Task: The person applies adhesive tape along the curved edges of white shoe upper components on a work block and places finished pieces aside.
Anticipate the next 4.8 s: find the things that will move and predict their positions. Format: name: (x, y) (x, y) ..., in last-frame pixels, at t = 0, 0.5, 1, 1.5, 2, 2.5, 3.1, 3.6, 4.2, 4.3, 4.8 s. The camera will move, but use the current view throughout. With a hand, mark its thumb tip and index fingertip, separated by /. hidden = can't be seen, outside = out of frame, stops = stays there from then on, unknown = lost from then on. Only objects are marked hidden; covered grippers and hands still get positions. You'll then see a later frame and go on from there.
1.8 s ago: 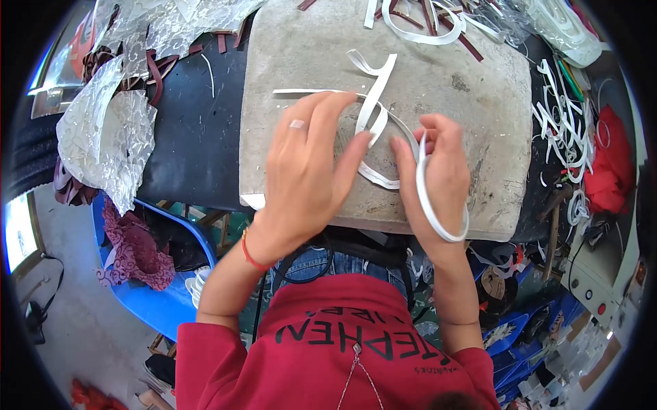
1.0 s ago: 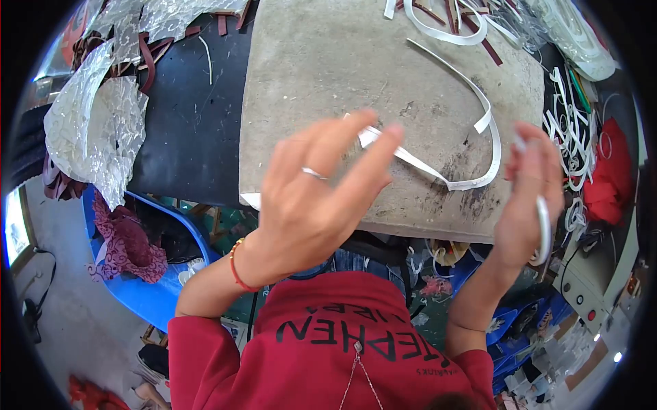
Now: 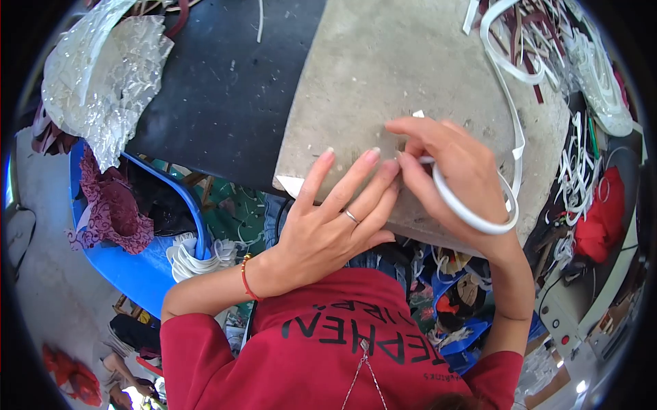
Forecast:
coil of white adhesive tape: (467, 213) (485, 181) (527, 262) (486, 189) (491, 239) (454, 248) (464, 270) (469, 257) (463, 267) (443, 272) (480, 245)
white U-shaped shoe upper strip: (515, 190) (516, 151) (486, 213) (509, 198) (510, 200) (507, 203) (508, 201) (427, 199) (430, 197) (426, 194) (422, 193)
left hand: (379, 229)/(389, 184) (406, 217)/(411, 159) (401, 199)/(420, 149) (388, 186)/(408, 126) (396, 208)/(428, 124) (409, 244)/(446, 171) (416, 242)/(457, 181) (365, 233)/(402, 182) (361, 226)/(417, 185) (372, 240)/(414, 184) (395, 243)/(437, 206)
right hand: (408, 156)/(398, 127) (428, 152)/(440, 147) (519, 177)/(510, 166) (437, 119)/(456, 85) (464, 175)/(461, 177) (446, 182)/(456, 186) (469, 210)/(477, 207) (430, 215)/(452, 199) (444, 207)/(454, 203) (433, 209)/(442, 205) (451, 206)/(458, 199)

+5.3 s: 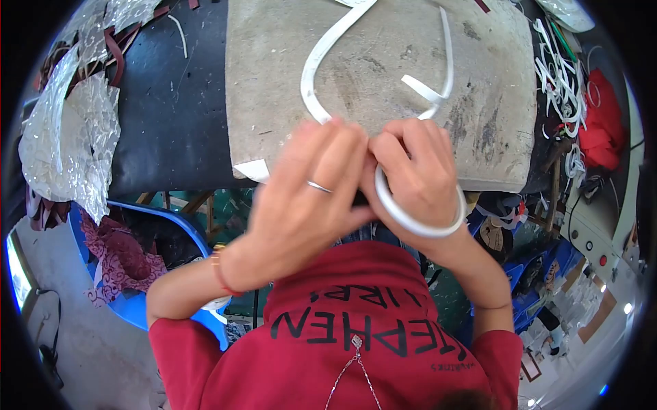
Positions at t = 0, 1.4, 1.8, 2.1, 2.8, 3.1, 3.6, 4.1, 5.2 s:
coil of white adhesive tape: (409, 220) (489, 128) (519, 94) (517, 121) (538, 107) (532, 119) (590, 154) (520, 188) (508, 255)
white U-shaped shoe upper strip: (326, 120) (321, 122) (321, 128) (315, 118) (324, 100) (322, 99) (325, 118) (358, 138) (347, 141)
left hand: (354, 206)/(358, 134) (396, 210)/(417, 144) (422, 204)/(427, 132) (456, 184)/(454, 99) (445, 178)/(455, 98) (438, 177)/(455, 99) (451, 178)/(455, 96) (446, 163)/(468, 132) (432, 199)/(480, 152)
right hand: (369, 163)/(373, 155) (426, 125)/(437, 117) (475, 98)/(472, 89) (468, 99)/(466, 74) (503, 78)/(508, 72) (505, 79)/(510, 78) (576, 104)/(572, 111) (487, 132)/(493, 99) (491, 195)/(503, 198)

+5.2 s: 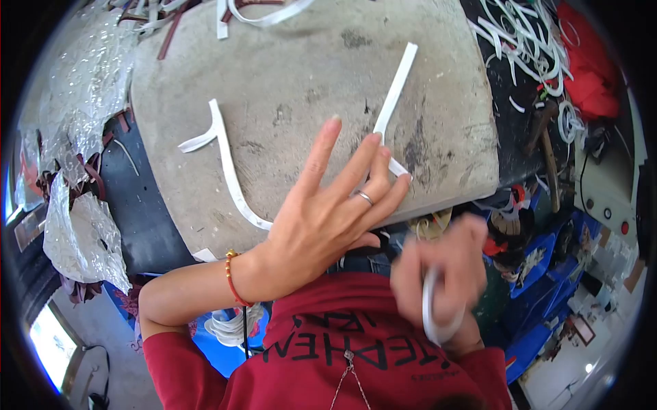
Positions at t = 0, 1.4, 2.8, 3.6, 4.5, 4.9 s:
coil of white adhesive tape: (429, 307) (417, 165) (306, 169) (480, 201) (337, 243) (368, 253)
white U-shaped shoe upper strip: (272, 18) (270, 204) (308, 171) (327, 193) (335, 147) (362, 175)
left hand: (365, 242)/(406, 180) (261, 219)/(295, 190) (301, 251)/(267, 197) (281, 225)/(259, 179) (271, 221)/(256, 159) (290, 238)/(279, 158)
right hand: (409, 238)/(418, 243) (340, 137)/(368, 113) (254, 156)/(230, 137) (430, 117)/(418, 105) (291, 178)/(305, 157) (330, 197)/(333, 195)

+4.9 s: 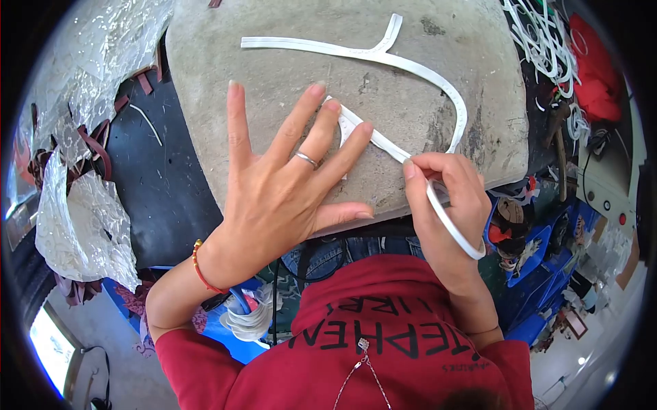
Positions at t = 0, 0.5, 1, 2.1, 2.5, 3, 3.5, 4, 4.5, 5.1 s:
coil of white adhesive tape: (452, 225) (478, 216) (502, 189) (477, 206) (461, 214) (440, 228) (467, 203) (500, 156) (523, 148) (532, 156)
white U-shaped shoe upper strip: (450, 151) (445, 155) (452, 147) (410, 169) (377, 182) (331, 171) (309, 155) (301, 142) (308, 151) (321, 155)
left hand: (372, 213)/(364, 126) (393, 236)/(401, 155) (405, 231)/(434, 169) (381, 229)/(391, 180) (380, 230)/(378, 184) (352, 233)/(354, 182) (369, 230)/(374, 190) (401, 230)/(407, 175) (469, 214)/(460, 134) (470, 211)/(469, 126)
right hand: (412, 171)/(418, 169) (431, 174)/(444, 168) (459, 158)/(463, 151) (434, 169)/(436, 165) (411, 188)/(415, 180) (394, 197)/(390, 189) (408, 178)/(406, 157) (453, 145)/(455, 137) (481, 126)/(482, 117) (502, 113)/(506, 110)

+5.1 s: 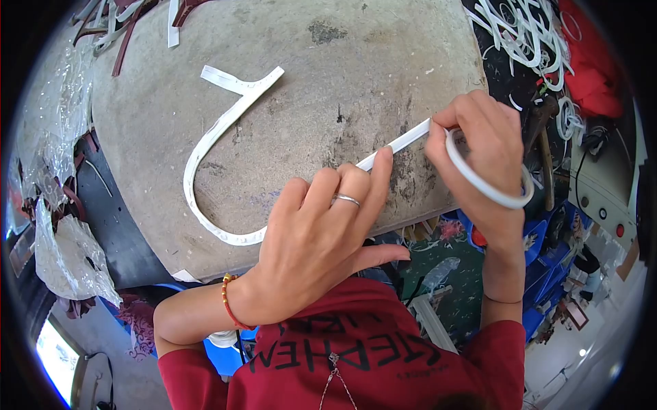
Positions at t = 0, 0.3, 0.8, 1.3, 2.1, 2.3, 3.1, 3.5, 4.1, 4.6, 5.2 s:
coil of white adhesive tape: (483, 184) (565, 218) (461, 227) (447, 251) (431, 233) (423, 242) outside (485, 97) (478, 192) (402, 284) (395, 282)
white U-shaped shoe upper strip: (200, 217) (246, 232) (256, 216) (255, 215) (295, 243) (293, 242) hidden hidden hidden hidden hidden
white U-shaped shoe upper strip: hidden hidden hidden hidden hidden hidden hidden hidden (388, 140) (378, 147) (406, 131)
left hand: (392, 253)/(385, 152) (445, 211)/(419, 121) (372, 211)/(384, 166) (384, 249)/(406, 162) (192, 57)/(208, 22) outside unknown
right hand: (441, 126)/(445, 123) (559, 139)/(544, 132) (412, 153)/(429, 97) (424, 185)/(433, 181) (398, 168)/(404, 151) (395, 173)/(391, 158) unknown

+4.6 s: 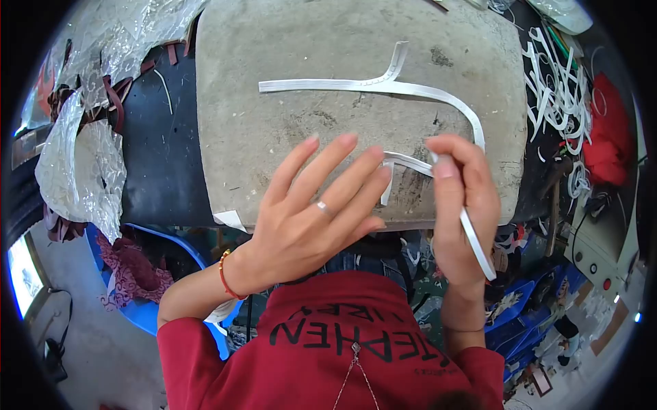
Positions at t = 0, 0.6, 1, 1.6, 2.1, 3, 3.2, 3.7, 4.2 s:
coil of white adhesive tape: (476, 244) (452, 258) (456, 253) (430, 276) (503, 274) (514, 185) (517, 177) (403, 252) (465, 205)
white U-shaped shoe upper strip: (478, 143) (484, 144) (486, 137) (488, 140) (489, 135) (479, 123) (479, 126) (431, 141) (423, 142)
left hand: (368, 222)/(376, 170) (381, 228)/(390, 173) (385, 227)/(397, 180) (369, 232)/(410, 186) (372, 238)/(410, 192) (390, 247)/(385, 171) (411, 243)/(399, 161) (372, 239)/(382, 174) (378, 235)/(394, 182)
right hand: (444, 163)/(435, 143) (426, 192)/(444, 155) (423, 188)/(433, 177) (417, 216)/(426, 217) (486, 199)/(489, 178) (457, 168)/(462, 145) (472, 159)/(471, 152) (374, 183)/(385, 173) (416, 176)/(422, 163)

